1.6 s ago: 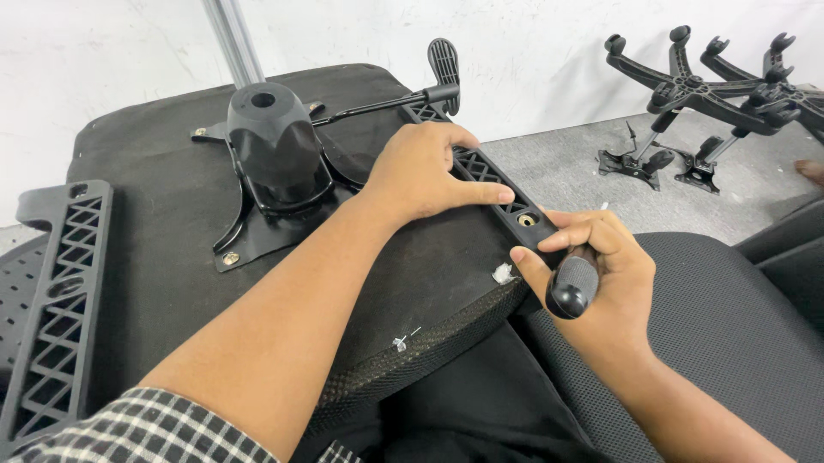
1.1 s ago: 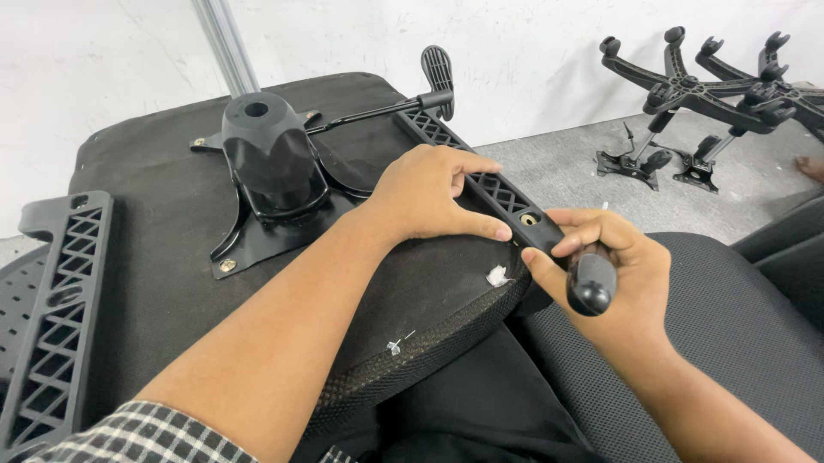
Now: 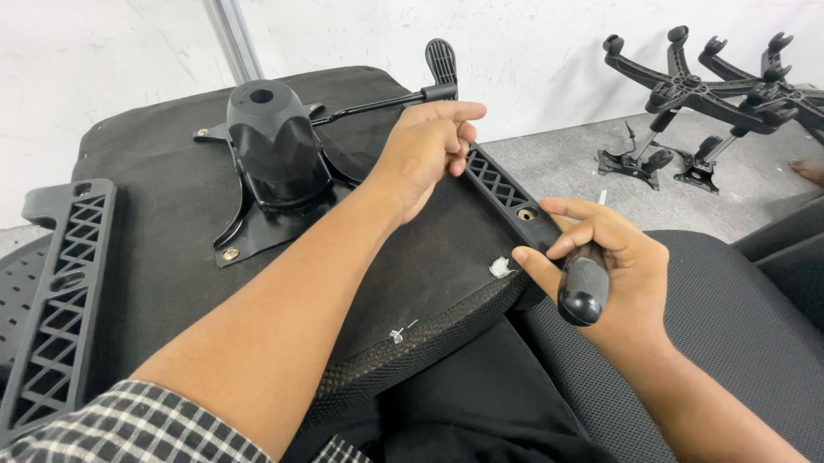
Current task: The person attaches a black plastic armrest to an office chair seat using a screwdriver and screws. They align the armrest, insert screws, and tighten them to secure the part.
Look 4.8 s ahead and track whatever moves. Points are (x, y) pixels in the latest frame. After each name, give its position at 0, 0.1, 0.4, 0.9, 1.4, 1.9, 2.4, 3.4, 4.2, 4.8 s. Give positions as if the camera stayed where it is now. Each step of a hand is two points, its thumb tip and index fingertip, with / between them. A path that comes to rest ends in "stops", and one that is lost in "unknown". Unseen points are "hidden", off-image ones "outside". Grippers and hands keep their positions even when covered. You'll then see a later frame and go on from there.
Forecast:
black-handled screwdriver: (587, 273) (588, 272) (631, 223) (622, 215) (622, 213) (619, 209) (624, 206) (603, 202) (604, 197) (599, 206)
black plastic lattice armrest: (491, 179) (491, 180) (497, 185) (497, 185) (497, 185) (497, 185) (497, 185) (497, 185) (497, 185) (504, 193)
small brass screw: hidden (461, 129) (516, 170) (544, 184) (536, 192) (541, 198) (537, 205) (539, 202) (536, 209) (534, 215)
left hand: (457, 145)/(485, 109) (472, 146)/(499, 111) (510, 179)/(525, 117) (542, 200)/(549, 180) (539, 202)/(544, 183) (540, 212)/(543, 199) (541, 218)/(536, 210) (543, 223)/(526, 210) (540, 220)/(527, 210) (530, 253)/(518, 208)
right hand: (522, 259)/(556, 258) (525, 253)/(557, 255) (613, 187)/(579, 208) (636, 172)/(579, 200) (636, 169)/(581, 200) (627, 170)/(578, 194) (620, 168)/(573, 194) (548, 203)/(540, 192) (546, 208)/(542, 203) (538, 206)/(535, 202)

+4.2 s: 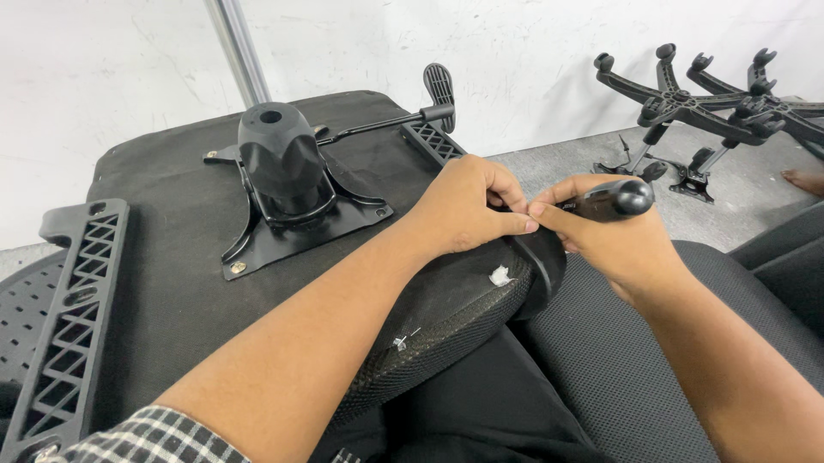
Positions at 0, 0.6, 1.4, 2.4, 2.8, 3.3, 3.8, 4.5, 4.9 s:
black-handled screwdriver: (590, 205) (585, 213) (578, 234) (570, 280) (573, 282) (567, 278) (573, 269) (578, 267) (570, 271)
black plastic lattice armrest: (493, 198) (494, 201) (495, 207) (497, 210) (498, 209) (494, 203) (491, 202) (480, 205) (478, 206)
left hand: (531, 227)/(519, 218) (522, 258)/(510, 217) (530, 269)/(537, 211) (531, 269)/(535, 219) (530, 269)/(537, 220) (522, 266)/(529, 208) (507, 238)/(527, 203) (508, 237)/(526, 203) (505, 241)/(522, 207)
right hand: (536, 216)/(533, 211) (528, 214)/(526, 210) (536, 226)/(536, 211) (513, 281)/(524, 218) (530, 287)/(526, 217) (539, 279)/(534, 213) (545, 278)/(534, 216) (545, 278)/(534, 219) (543, 285)/(530, 225)

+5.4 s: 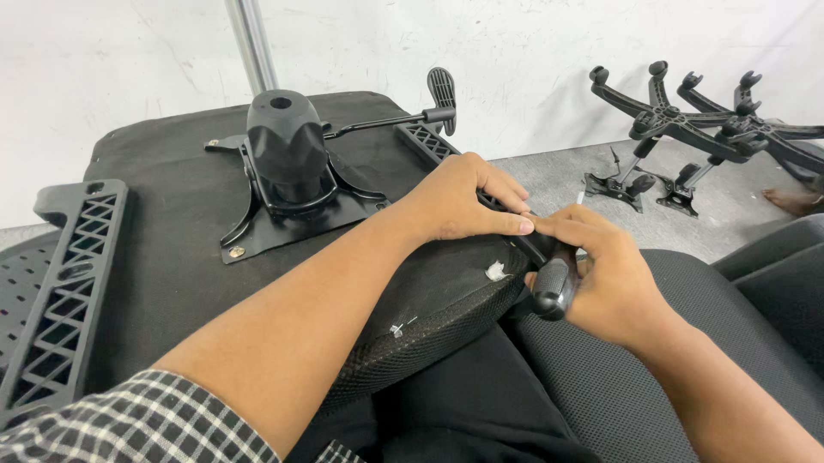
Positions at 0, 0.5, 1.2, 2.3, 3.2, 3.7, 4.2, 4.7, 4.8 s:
black-handled screwdriver: (560, 270) (609, 234) (655, 131) (636, 97) (597, 98) (589, 101) (583, 100) stops
left hand: (527, 234)/(524, 214) (532, 253)/(533, 217) (530, 249)/(531, 216) (541, 261)/(519, 222) (538, 263)/(515, 225) (537, 264)/(512, 226) stops
right hand: (531, 284)/(525, 226) (568, 227)/(552, 215) (613, 136)/(618, 128) (604, 98)/(605, 102) (596, 59)/outside (588, 33)/outside (596, 15)/outside (610, 21)/outside (635, 25)/outside

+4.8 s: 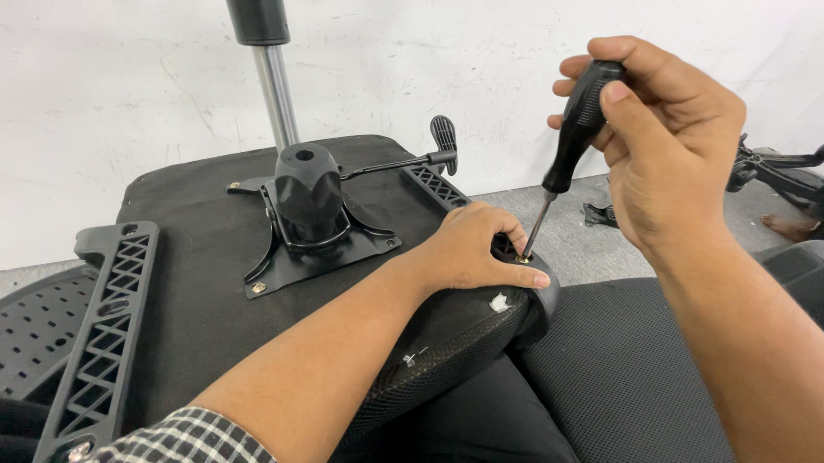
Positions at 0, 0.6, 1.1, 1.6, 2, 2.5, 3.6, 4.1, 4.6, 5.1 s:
black-handled screwdriver: (569, 153) (573, 152) (585, 145) (570, 149) (571, 146) (575, 145) (567, 148) (567, 145) (574, 142) (575, 146)
right hand: (608, 94)/(599, 53) (616, 81)/(600, 46) (605, 78)/(617, 44) (579, 88)/(596, 58) (602, 78)/(599, 42) (590, 83)/(603, 42) (603, 88)/(600, 52) (607, 89)/(602, 58) (612, 87)/(609, 52) (625, 94)/(613, 54)

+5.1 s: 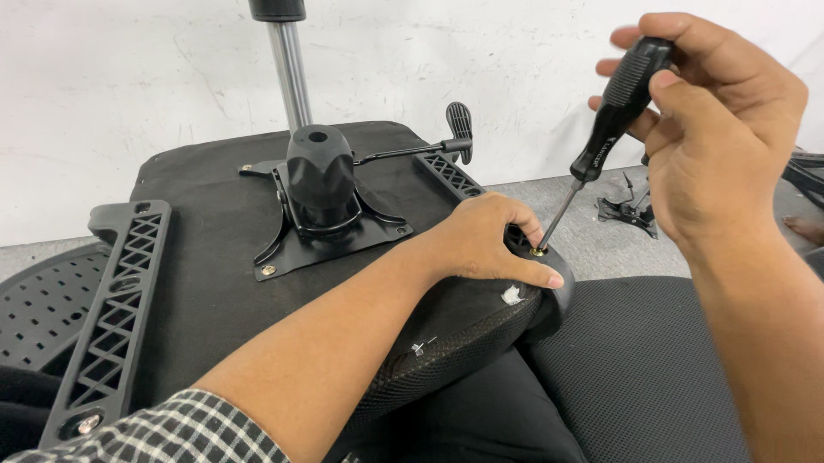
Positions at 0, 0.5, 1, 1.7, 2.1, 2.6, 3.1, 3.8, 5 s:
right hand: (660, 83)/(651, 39) (616, 68)/(623, 28) (601, 64)/(617, 32) (641, 70)/(639, 36) (642, 65)/(637, 34) (602, 71)/(625, 34) (611, 66)/(621, 25) (607, 67)/(624, 31) (627, 77)/(637, 27)

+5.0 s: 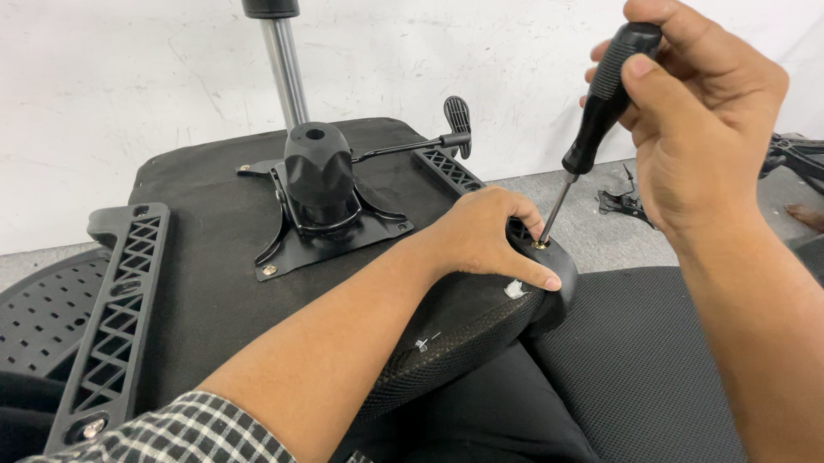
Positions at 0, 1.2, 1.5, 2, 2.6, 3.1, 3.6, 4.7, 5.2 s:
left hand: (547, 289)/(530, 247) (549, 285)/(533, 246) (550, 287)/(532, 246) (549, 287)/(533, 244) (549, 288)/(531, 247) (555, 282)/(529, 249) (551, 287)/(532, 248) (555, 264)/(535, 243) (547, 248)/(537, 242)
right hand: (624, 65)/(633, 14) (610, 56)/(622, 20) (609, 59)/(627, 25) (608, 56)/(632, 21) (610, 70)/(633, 30) (594, 67)/(621, 23) (613, 59)/(642, 26) (610, 61)/(632, 21) (635, 50)/(637, 16)

